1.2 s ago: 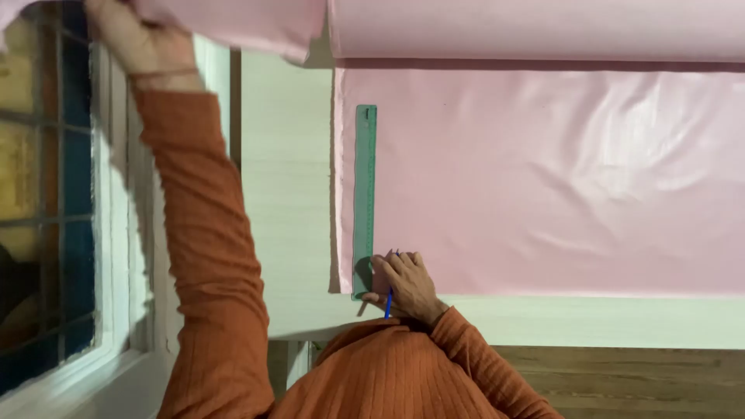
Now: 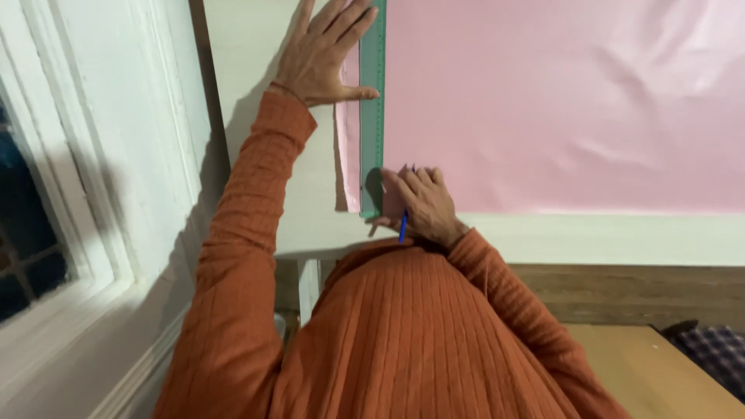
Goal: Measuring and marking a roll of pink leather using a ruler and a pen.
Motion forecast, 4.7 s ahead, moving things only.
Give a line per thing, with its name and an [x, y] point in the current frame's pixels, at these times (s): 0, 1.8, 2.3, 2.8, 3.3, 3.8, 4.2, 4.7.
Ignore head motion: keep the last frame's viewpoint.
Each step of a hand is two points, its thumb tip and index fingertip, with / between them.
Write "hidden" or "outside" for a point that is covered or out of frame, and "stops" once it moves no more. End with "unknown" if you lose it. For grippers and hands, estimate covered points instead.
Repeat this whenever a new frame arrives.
green transparent ruler: [371, 102] hidden hidden [362, 105] [350, 103] [337, 80] [335, 69] [335, 64]
blue pen: [404, 221] [500, 222] [615, 223] [579, 188] [395, 19] [376, 29] stops
right hand: [370, 224]/[385, 164] [494, 175]/[501, 165] [653, 202]/[631, 180] [599, 160]/[598, 153] [366, 3]/outside [352, 4]/[366, 5] [355, 6]/[365, 8] [359, 1]/[367, 5]

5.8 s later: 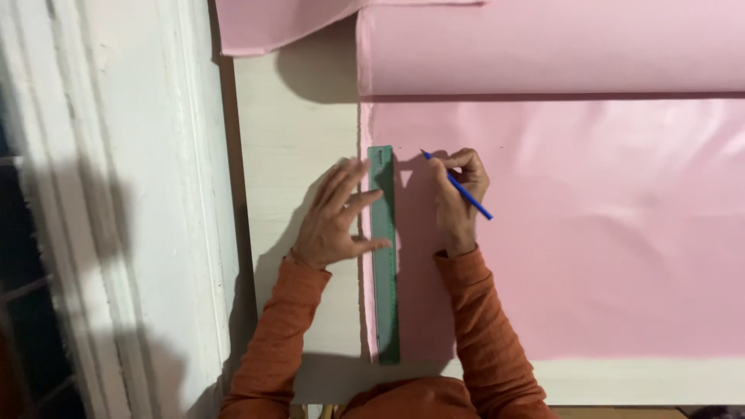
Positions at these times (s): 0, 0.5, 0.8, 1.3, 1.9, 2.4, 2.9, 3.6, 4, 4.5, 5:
green transparent ruler: [384, 253] [387, 308] [410, 389] [580, 395] outside outside outside outside outside outside outside
blue pen: [458, 186] [544, 367] [541, 409] outside outside outside outside outside outside outside outside
left hand: [396, 241]/[380, 189] [381, 258]/[381, 204] [406, 318]/[391, 288] [542, 337]/[521, 325] [694, 414]/[694, 396] [704, 381]/[703, 353] outside outside outside outside outside
right hand: [436, 157]/[447, 167] [521, 336]/[521, 330] [528, 388]/[514, 367] outside outside outside outside outside outside outside outside

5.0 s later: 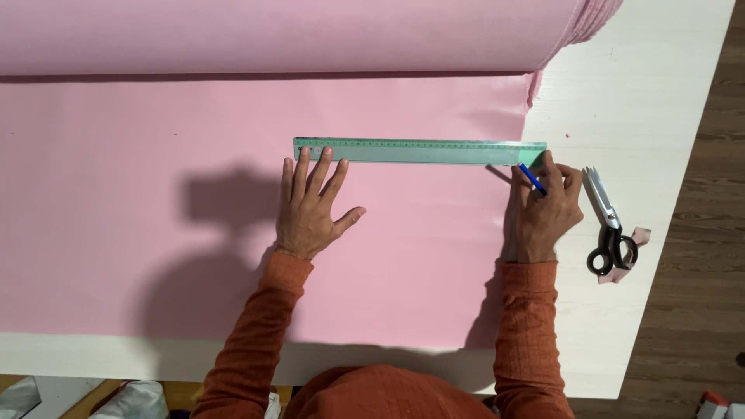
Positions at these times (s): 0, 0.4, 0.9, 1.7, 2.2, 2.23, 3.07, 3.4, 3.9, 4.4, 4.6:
green transparent ruler: [419, 151] [419, 152] [412, 151] [408, 169] [296, 221] [286, 223] [242, 201] [235, 198] [237, 195] stops
blue pen: [533, 179] [571, 186] [360, 125] [709, 221] [491, 323] [471, 316] [360, 249] [353, 246] stops
left hand: [368, 207]/[348, 161] [367, 209]/[345, 159] [362, 206]/[339, 160] [355, 224]/[334, 175] [258, 268]/[231, 233] [250, 270]/[223, 236] [208, 253]/[182, 212] [198, 247]/[172, 208] [201, 244]/[174, 206] stops
right hand: [516, 160]/[545, 148] [590, 178]/[544, 153] [341, 134]/[350, 125] [669, 203]/[694, 196] [492, 290]/[486, 265] [468, 285]/[461, 262] [333, 227]/[343, 208] [328, 223]/[336, 200] [331, 219]/[335, 198] [331, 218]/[338, 197] [331, 217]/[341, 196]

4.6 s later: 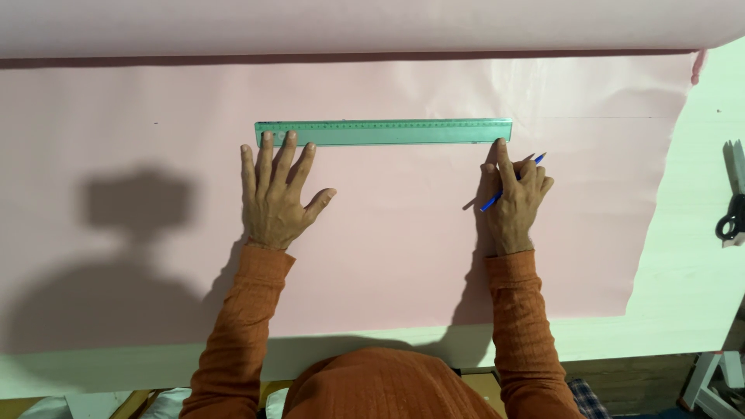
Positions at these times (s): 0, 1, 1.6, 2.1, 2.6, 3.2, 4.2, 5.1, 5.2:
green transparent ruler: [383, 132] [380, 135] [378, 135] [380, 135] [376, 134] [370, 159] [381, 150] stops
blue pen: [513, 183] [512, 187] [392, 122] [382, 121] [430, 116] [691, 231] [507, 194] [516, 195] [516, 194]
left hand: [336, 188]/[314, 144] [333, 188]/[308, 147] [331, 191]/[305, 148] [330, 189]/[305, 145] [327, 188]/[304, 146] [323, 217]/[296, 173] [338, 215]/[313, 162] [340, 210]/[316, 159] [340, 209]/[316, 157]
right hand: [484, 159]/[497, 135] [520, 172]/[523, 145] [367, 119]/[379, 117] [358, 119]/[370, 116] [406, 116]/[417, 109] [678, 206]/[701, 200] [479, 175]/[493, 148] [479, 173]/[500, 148] [481, 171]/[500, 147]

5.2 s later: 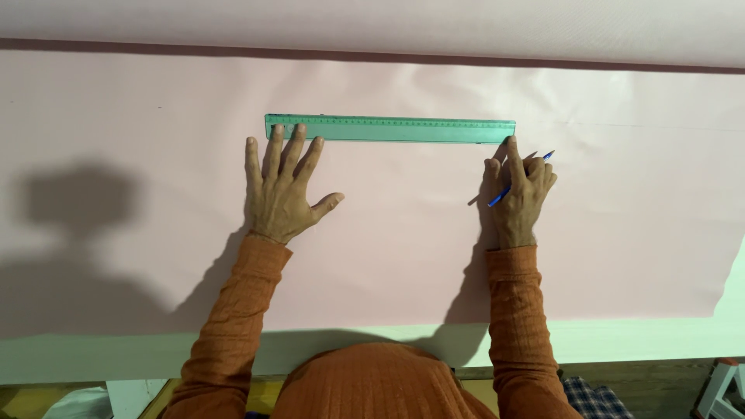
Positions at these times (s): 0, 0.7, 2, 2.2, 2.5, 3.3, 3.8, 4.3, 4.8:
green transparent ruler: [390, 129] [390, 129] [378, 136] [377, 149] [428, 161] [397, 157] stops
blue pen: [521, 179] [518, 182] [617, 165] [645, 222] [516, 249] [521, 209] stops
left hand: [343, 193]/[321, 138] [341, 193]/[319, 138] [324, 205]/[302, 141] [329, 193]/[305, 152] [376, 202]/[363, 166] [348, 211]/[325, 162] [348, 211]/[324, 158] stops
right hand: [486, 156]/[505, 132] [514, 161]/[526, 130] [585, 158]/[605, 152] [629, 197]/[643, 192] [519, 222]/[518, 202] [502, 189]/[505, 159] [492, 184]/[510, 159] stops

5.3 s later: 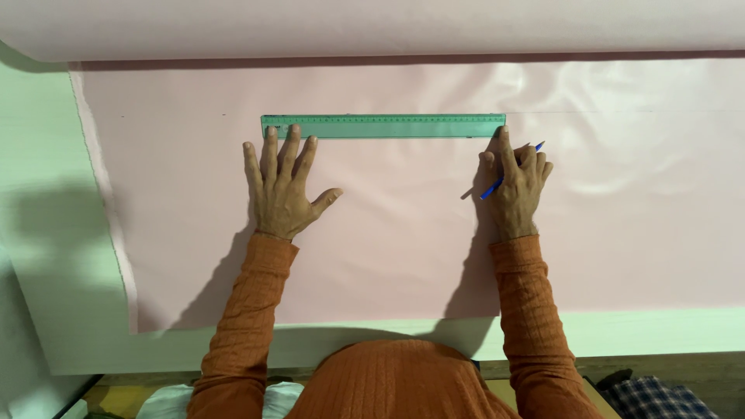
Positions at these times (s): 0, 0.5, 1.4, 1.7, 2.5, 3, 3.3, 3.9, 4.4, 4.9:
green transparent ruler: [383, 126] [382, 126] [378, 125] [376, 126] [375, 127] [370, 145] [397, 145] [311, 134] [311, 127] [309, 125]
blue pen: [512, 171] [511, 171] [494, 152] [380, 111] [604, 114] [527, 237] [492, 201] [443, 171] stops
left hand: [344, 188]/[316, 138] [343, 188]/[314, 138] [339, 188]/[310, 138] [336, 189]/[306, 140] [336, 192]/[303, 139] [331, 188]/[305, 154] [359, 201]/[328, 156] [281, 193]/[243, 145] [285, 195]/[249, 139] [280, 193]/[245, 136]
right hand: [480, 149]/[498, 122] [480, 149]/[498, 122] [484, 129]/[487, 118] [354, 116]/[368, 109] [573, 116]/[586, 105] [520, 208]/[513, 194] [487, 190]/[481, 159] [438, 157]/[425, 134] stops

